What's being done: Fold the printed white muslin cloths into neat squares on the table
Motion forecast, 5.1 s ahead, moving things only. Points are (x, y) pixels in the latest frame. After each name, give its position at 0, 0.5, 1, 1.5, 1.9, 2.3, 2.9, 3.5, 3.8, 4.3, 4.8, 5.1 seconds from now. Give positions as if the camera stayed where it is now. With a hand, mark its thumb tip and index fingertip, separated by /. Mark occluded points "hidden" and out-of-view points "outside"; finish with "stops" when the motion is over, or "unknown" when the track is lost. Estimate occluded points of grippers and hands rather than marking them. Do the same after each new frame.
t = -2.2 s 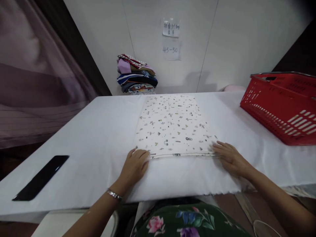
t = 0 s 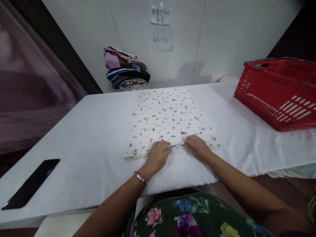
left hand: (167, 150)/(170, 151) (170, 149)/(172, 151) (169, 149)/(172, 150) (170, 149)/(173, 150) (164, 150)/(167, 149) (149, 155)/(153, 154) (149, 155)/(154, 155) (165, 152)/(168, 154) (165, 154)/(167, 154) (165, 153)/(168, 149) (170, 152)/(170, 149) (170, 151)/(170, 149)
right hand: (186, 144)/(183, 145) (185, 144)/(183, 145) (185, 147)/(180, 146) (181, 149)/(179, 149) (181, 150)/(179, 151) (181, 151)/(179, 153) (179, 151)/(175, 150) (178, 149)/(174, 147) (178, 151)/(174, 151) (185, 151)/(180, 147) (206, 148)/(200, 143) (208, 144)/(203, 142)

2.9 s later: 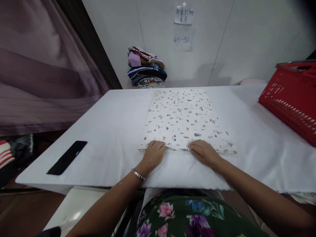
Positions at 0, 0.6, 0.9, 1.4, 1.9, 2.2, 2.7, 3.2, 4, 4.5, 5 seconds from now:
left hand: (162, 150)/(166, 151) (178, 149)/(180, 151) (177, 151)/(180, 152) (178, 150)/(181, 147) (183, 150)/(183, 147) stops
right hand: (192, 150)/(188, 148) (192, 148)/(187, 146) (191, 150)/(186, 149) (199, 151)/(193, 147) (221, 151)/(215, 146) (224, 148)/(218, 145) (219, 146)/(216, 148) (221, 146)/(216, 148) (224, 145)/(219, 145) (224, 146)/(218, 146) (225, 150)/(217, 149)

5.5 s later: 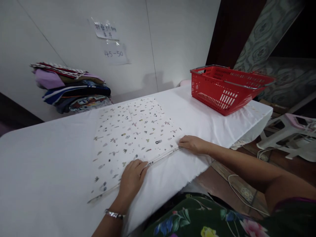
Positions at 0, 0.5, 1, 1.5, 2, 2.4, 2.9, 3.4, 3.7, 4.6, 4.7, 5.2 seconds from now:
left hand: (147, 167)/(148, 164) (147, 166)/(148, 163) (160, 155)/(164, 153) (162, 156)/(166, 155) (165, 156)/(167, 156) (168, 156)/(168, 156) (167, 156)/(168, 158) (167, 155)/(167, 153) (167, 155)/(166, 158) (167, 157)/(167, 154) stops
right hand: (184, 147)/(177, 148) (185, 144)/(180, 146) (179, 147)/(175, 146) (179, 146)/(176, 146) (178, 148)/(174, 148) (178, 149)/(174, 149) (179, 150)/(176, 151) (179, 148)/(175, 148) (179, 147)/(176, 149) (192, 137)/(188, 137) (191, 136)/(189, 137) (189, 138)/(192, 139)

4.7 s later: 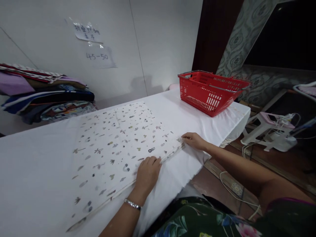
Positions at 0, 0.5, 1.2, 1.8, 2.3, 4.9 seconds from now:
white printed muslin cloth: (122, 140) (121, 141) (120, 142) (120, 142) (119, 143) (133, 146)
left hand: (159, 164)/(160, 160) (159, 163)/(160, 160) (159, 164)/(160, 161) (159, 164)/(160, 161) (159, 165)/(160, 162) (89, 230)/(94, 216)
right hand: (183, 139)/(181, 141) (181, 141)/(184, 142) (179, 146)/(184, 146) (180, 148)/(185, 148) (178, 150)/(184, 149) (189, 141)/(187, 135)

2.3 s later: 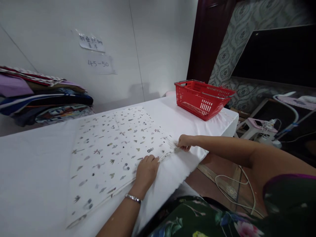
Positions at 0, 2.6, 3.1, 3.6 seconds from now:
white printed muslin cloth: (121, 142) (133, 145) (132, 145) (131, 146)
left hand: (157, 163)/(159, 160) (91, 224)/(95, 211) (92, 219)/(93, 213) (83, 223)/(84, 214)
right hand: (175, 149)/(180, 149) (185, 142)/(183, 137) stops

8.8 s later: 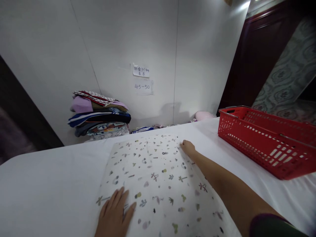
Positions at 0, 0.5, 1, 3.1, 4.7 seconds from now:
left hand: (131, 207)/(127, 192) (128, 210)/(128, 193) (129, 210)/(128, 192) outside unknown
right hand: (182, 145)/(182, 146) (176, 141)/(177, 136) (170, 141)/(172, 137) outside unknown

